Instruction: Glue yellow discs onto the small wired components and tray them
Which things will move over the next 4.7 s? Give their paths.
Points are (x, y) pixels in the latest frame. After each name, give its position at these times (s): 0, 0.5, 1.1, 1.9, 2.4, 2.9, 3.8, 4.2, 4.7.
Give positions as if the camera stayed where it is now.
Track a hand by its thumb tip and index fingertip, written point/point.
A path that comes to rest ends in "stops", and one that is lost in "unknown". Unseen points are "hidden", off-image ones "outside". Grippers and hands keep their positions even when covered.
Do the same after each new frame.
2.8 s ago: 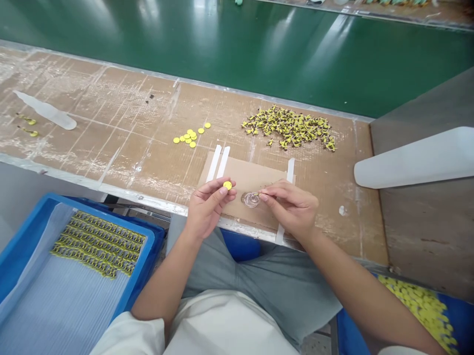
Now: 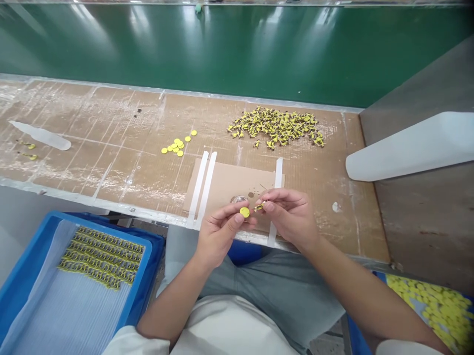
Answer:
yellow disc: (244, 212) (243, 214) (244, 213) (246, 215) (245, 213) (247, 213) (212, 193) stops
small yellow and black component: (259, 207) (275, 199) (274, 202) (292, 195) (291, 193) (290, 190) (247, 197) (243, 199) (243, 199)
left hand: (244, 215)/(247, 203) (241, 217)/(245, 204) (243, 217)/(246, 204) (244, 218)/(247, 204) (243, 217)/(246, 204) (245, 217)/(248, 204) (211, 195)/(212, 186) stops
right hand: (264, 205)/(263, 199) (278, 197)/(272, 193) (278, 197)/(275, 193) (298, 190)/(292, 189) (297, 188)/(291, 188) (296, 186)/(291, 189) (253, 205)/(249, 198) (251, 205)/(244, 200) (250, 205)/(244, 199)

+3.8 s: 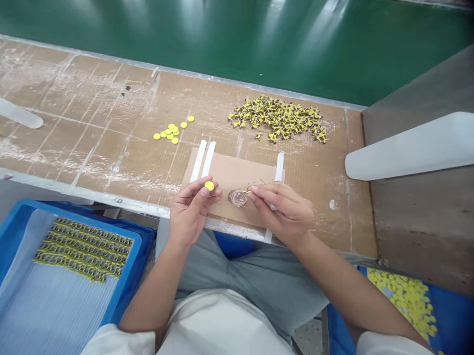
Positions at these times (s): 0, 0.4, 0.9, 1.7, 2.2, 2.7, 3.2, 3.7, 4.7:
yellow disc: (210, 185) (207, 185) (206, 185) (224, 199) (245, 209) stops
small yellow and black component: (248, 191) (243, 193) (243, 194) (268, 188) (265, 204) (256, 207) (254, 208) stops
left hand: (209, 188)/(210, 178) (207, 188)/(209, 178) (205, 189)/(208, 177) (223, 204)/(225, 191) (245, 213)/(247, 199) stops
right hand: (254, 200)/(251, 193) (250, 200)/(245, 195) (249, 200)/(245, 194) (271, 185)/(268, 180) (270, 204)/(276, 195) (262, 213)/(271, 202) (260, 214)/(270, 204) (260, 214)/(268, 205) (257, 215)/(263, 207)

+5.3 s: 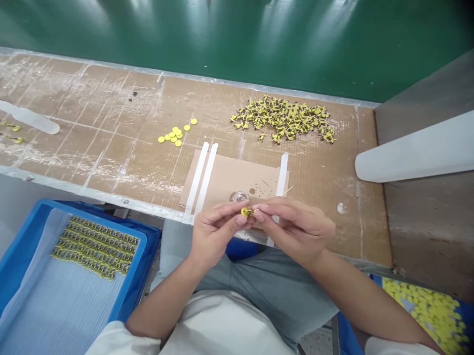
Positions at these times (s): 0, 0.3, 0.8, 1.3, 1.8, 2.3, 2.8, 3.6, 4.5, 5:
yellow disc: (244, 212) (244, 212) (244, 212) (243, 215) (246, 239) (253, 247) (257, 240) (259, 244) (258, 250) (247, 238)
small yellow and black component: (250, 211) (249, 211) (248, 211) (247, 213) (250, 234) (254, 240) (260, 233) (259, 239) (258, 242) (247, 227)
left hand: (246, 219)/(246, 203) (245, 220)/(245, 204) (244, 220)/(245, 204) (244, 224)/(243, 207) (253, 248)/(245, 233) (256, 254)/(251, 244) (257, 247)/(256, 237) (248, 240)/(254, 243) (252, 246)/(253, 250) (245, 239)/(242, 238)
right hand: (258, 217)/(260, 210) (257, 217)/(259, 210) (257, 216)/(255, 210) (254, 220)/(253, 214) (256, 236)/(255, 227) (260, 242)/(257, 234) (263, 233)/(259, 222) (260, 237)/(255, 224) (261, 244)/(256, 234) (264, 239)/(264, 226)

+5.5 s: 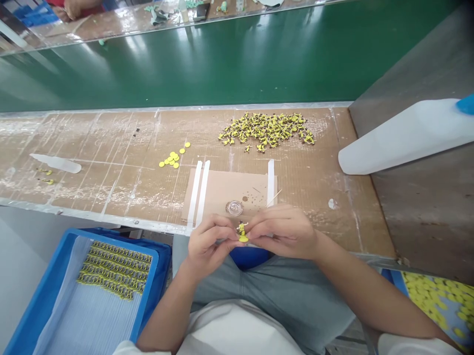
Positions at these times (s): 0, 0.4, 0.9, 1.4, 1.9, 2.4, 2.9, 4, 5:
small yellow and black component: (241, 229) (241, 228) (241, 226) (242, 226) (242, 223) (242, 222) (240, 223) (248, 237) (246, 227)
left hand: (239, 242)/(238, 239) (235, 239)/(239, 238) (234, 236)/(238, 236) (235, 237)/(240, 236) (236, 234)/(239, 233) (236, 233)/(234, 215) (233, 234)/(225, 216) (240, 244)/(231, 233) (235, 240)/(225, 226)
right hand: (250, 242)/(250, 241) (251, 237)/(249, 240) (252, 237)/(248, 238) (251, 235)/(247, 239) (251, 233)/(247, 234) (252, 234)/(247, 234) (250, 236)/(247, 235) (251, 243)/(249, 230) (248, 235)/(248, 223)

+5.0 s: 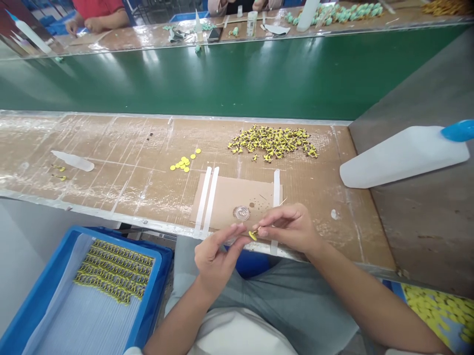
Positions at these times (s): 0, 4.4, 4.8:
left hand: (244, 243)/(237, 228) (136, 133)/(126, 121) (157, 144)/(154, 139)
right hand: (259, 237)/(258, 227) (259, 159)/(260, 151) (258, 151)/(260, 147)

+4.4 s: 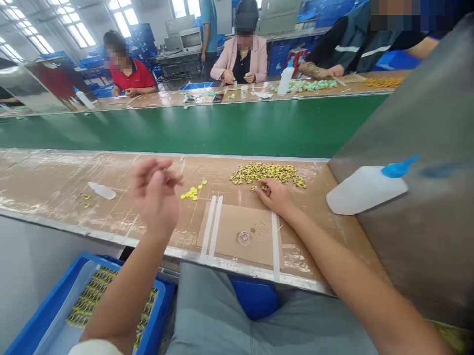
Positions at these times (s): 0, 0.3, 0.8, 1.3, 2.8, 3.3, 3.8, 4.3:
yellow disc: hidden hidden hidden (188, 195) hidden hidden (258, 349) (224, 268)
small yellow and black component: (264, 188) (259, 188) (258, 184) (253, 188) hidden (267, 195) (270, 193) (268, 224)
left hand: (166, 172)/(160, 163) (172, 177)/(170, 173) (178, 191)/(178, 179) (185, 200)/(183, 186) unknown

